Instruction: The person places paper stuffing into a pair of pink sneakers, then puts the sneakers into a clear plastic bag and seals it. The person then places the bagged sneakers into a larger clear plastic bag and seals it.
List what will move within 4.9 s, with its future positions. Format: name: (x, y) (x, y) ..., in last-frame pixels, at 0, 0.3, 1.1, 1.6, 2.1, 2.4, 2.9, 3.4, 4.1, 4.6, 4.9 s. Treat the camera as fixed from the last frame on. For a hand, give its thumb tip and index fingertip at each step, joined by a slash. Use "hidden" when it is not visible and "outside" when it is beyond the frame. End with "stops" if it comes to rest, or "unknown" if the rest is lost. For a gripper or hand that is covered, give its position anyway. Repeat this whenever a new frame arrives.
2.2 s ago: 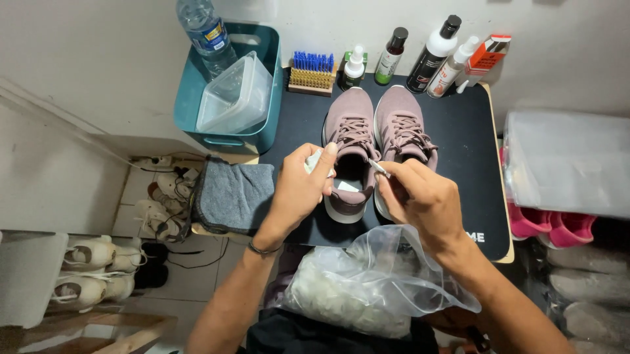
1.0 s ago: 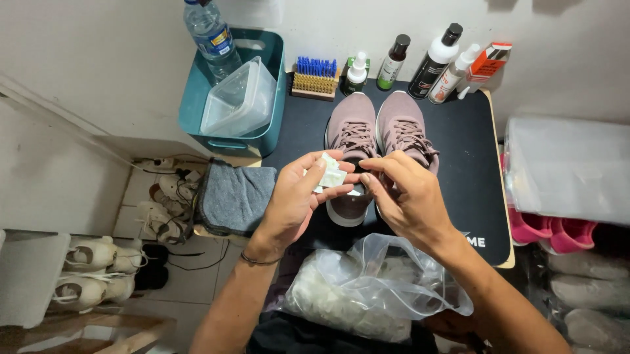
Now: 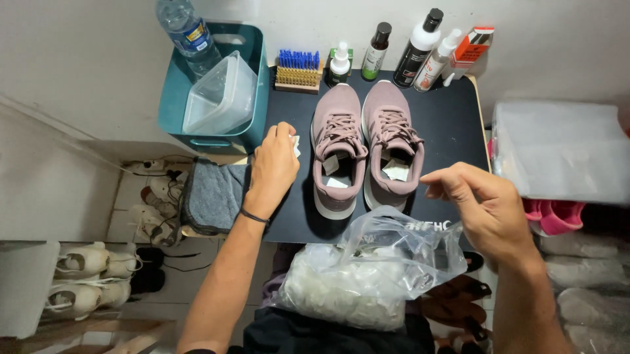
clear zip bag of white sachets: (362, 273) (362, 273) (362, 273) (362, 273) (371, 276) (371, 289) (380, 281) (375, 259) (376, 239) (379, 232) (367, 230)
handful of white sachets: (294, 147) (301, 147) (298, 152) (291, 148) (374, 209) hidden hidden hidden hidden hidden hidden
left hand: (290, 142)/(291, 138) (292, 143)/(296, 140) (299, 155)/(300, 139) (295, 152)/(293, 146) (411, 239)/(419, 222) (413, 249)/(417, 244) (435, 255)/(429, 243) (341, 249)/(342, 237) (287, 206)/(297, 215) (311, 221)/(319, 222) (297, 208)/(303, 198)
right hand: (445, 177)/(421, 187) (473, 182)/(448, 191) (455, 194)/(435, 202) (450, 206)/(428, 208) (450, 242)/(439, 229) (448, 226)/(442, 232) (450, 211)/(446, 216) (529, 195)/(492, 178) (503, 217)/(503, 224) (493, 191)/(483, 194) (461, 216)/(439, 215)

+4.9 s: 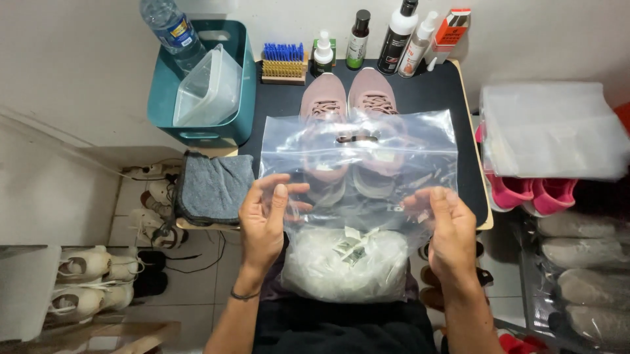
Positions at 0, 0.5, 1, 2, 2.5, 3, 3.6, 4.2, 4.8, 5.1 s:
clear zip bag of white sachets: (354, 208) (358, 203) (353, 201) (359, 191) (361, 195) (368, 197) (363, 197) (360, 197) stops
left hand: (281, 186)/(288, 177) (282, 190)/(283, 185) (276, 199)/(285, 210) (279, 128)/(286, 137) (410, 113)/(408, 63) (446, 143)/(456, 117) (439, 141)/(446, 112) (429, 144)/(433, 109) (417, 147)/(421, 115) (419, 149)/(426, 114)
right hand: (444, 188)/(423, 190) (453, 183)/(428, 192) (439, 199)/(419, 209) (460, 137)/(451, 146) (455, 136)/(447, 144) (463, 137)/(454, 142) (455, 139)/(446, 144) (447, 139)/(441, 144) (436, 142)/(434, 144) (423, 145)/(424, 146)

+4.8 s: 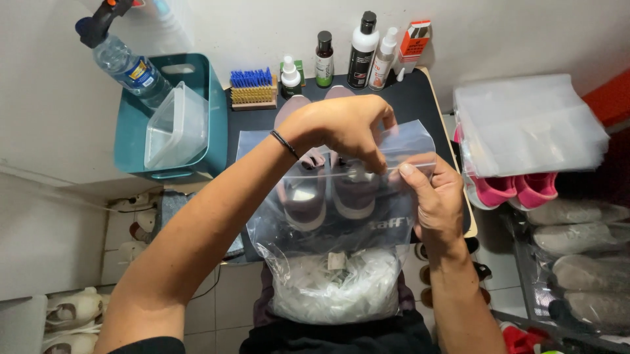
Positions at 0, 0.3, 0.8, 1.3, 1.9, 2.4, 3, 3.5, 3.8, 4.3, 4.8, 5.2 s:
clear zip bag of white sachets: (333, 226) (333, 227) (332, 228) (333, 228) (330, 228) (330, 231) (331, 231) (329, 234) stops
left hand: (383, 176)/(386, 139) (384, 179)/(390, 139) (380, 179)/(380, 145) (372, 179)/(372, 148) (364, 175)/(368, 145) (359, 172)/(363, 144) (369, 179)/(373, 142) (361, 186)/(363, 149) (354, 186)/(355, 155) (345, 185)/(350, 157) (334, 186)/(342, 160) (332, 189)/(342, 165)
right hand: (404, 164)/(403, 166) (392, 168)/(393, 168) (390, 168)/(391, 171) (384, 171)/(387, 173) (384, 171)/(386, 173) (384, 174)/(388, 176) (374, 179)/(378, 177) (369, 181)/(372, 180) (372, 182)/(378, 182) (374, 183)/(377, 185) (380, 182)/(381, 185) (379, 182)/(380, 181)

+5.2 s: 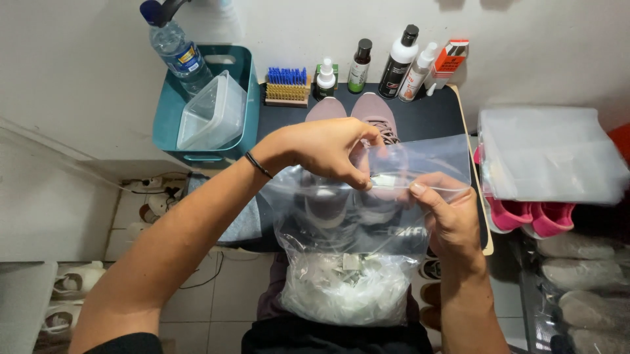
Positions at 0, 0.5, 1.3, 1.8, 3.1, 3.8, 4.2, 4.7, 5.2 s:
clear zip bag of white sachets: (351, 230) (352, 231) (357, 227) (354, 220) (352, 204) (352, 209) (351, 210) (341, 216) (339, 219)
left hand: (366, 183)/(377, 162) (362, 181)/(371, 161) (292, 160)/(286, 160) (285, 162)/(290, 165) (299, 168)/(305, 171) (313, 174)/(292, 157) (315, 176)/(292, 149) (318, 180)/(299, 155) (321, 181)/(306, 150)
right hand: (410, 184)/(410, 183) (414, 184)/(412, 188) (428, 186)/(429, 189) (434, 184)/(434, 187) (431, 184)/(426, 184) (430, 185)/(426, 185) (475, 167)/(487, 151) (341, 185)/(349, 154) (332, 180)/(345, 159)

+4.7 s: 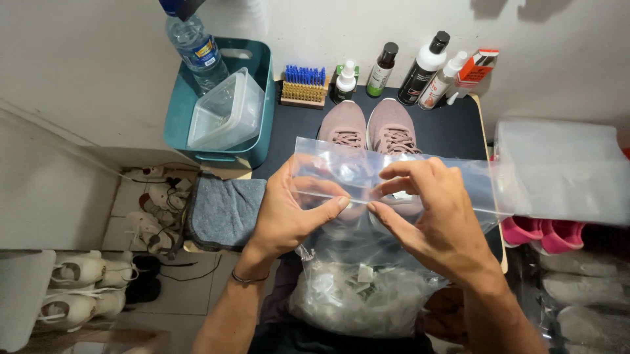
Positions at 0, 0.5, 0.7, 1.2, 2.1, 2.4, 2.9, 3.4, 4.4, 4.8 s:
clear zip bag of white sachets: (372, 241) (369, 243) (370, 243) (371, 243) (376, 243) (378, 241) (379, 242) (381, 242) (386, 241) (389, 239)
left hand: (349, 200)/(328, 172) (351, 201)/(336, 166) (352, 201)/(338, 170) (355, 200)/(340, 163) (344, 199)/(327, 171) (330, 194)/(313, 167) (320, 187)/(301, 166) (312, 181)/(303, 166) (343, 183)/(325, 158) (329, 176)/(326, 152)
right hand: (372, 207)/(384, 176) (363, 201)/(380, 181) (366, 202)/(386, 185) (361, 198)/(386, 183) (395, 204)/(425, 190) (411, 204)/(441, 189) (427, 205)/(451, 193) (432, 196)/(440, 187) (450, 198)/(482, 155) (452, 197)/(483, 164)

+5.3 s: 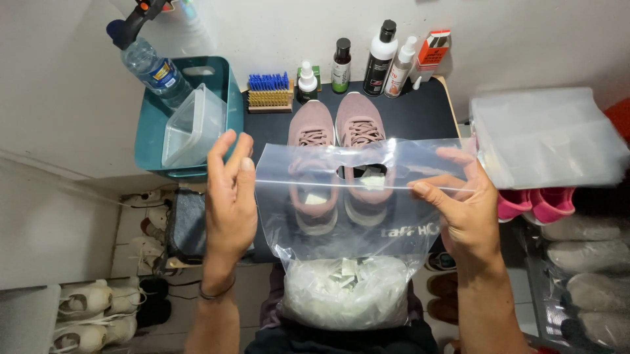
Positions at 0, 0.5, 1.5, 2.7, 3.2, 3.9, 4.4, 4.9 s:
clear zip bag of white sachets: (352, 233) (357, 235) (361, 240) (353, 237) (354, 234) (349, 242) (349, 241) (347, 280)
left hand: (250, 166)/(245, 140) (377, 197)/(371, 194) (393, 204)/(387, 206) (341, 193)/(338, 191) (341, 191)/(346, 176) (273, 186)/(280, 192) (271, 211)/(281, 229) (261, 273)/(254, 257)
right hand: (417, 186)/(440, 154) (415, 190)/(440, 160) (406, 202)/(434, 172) (432, 193)/(467, 170) (453, 191)/(489, 175) (471, 186)/(482, 169) (457, 201)/(442, 211) (433, 259)/(420, 246)

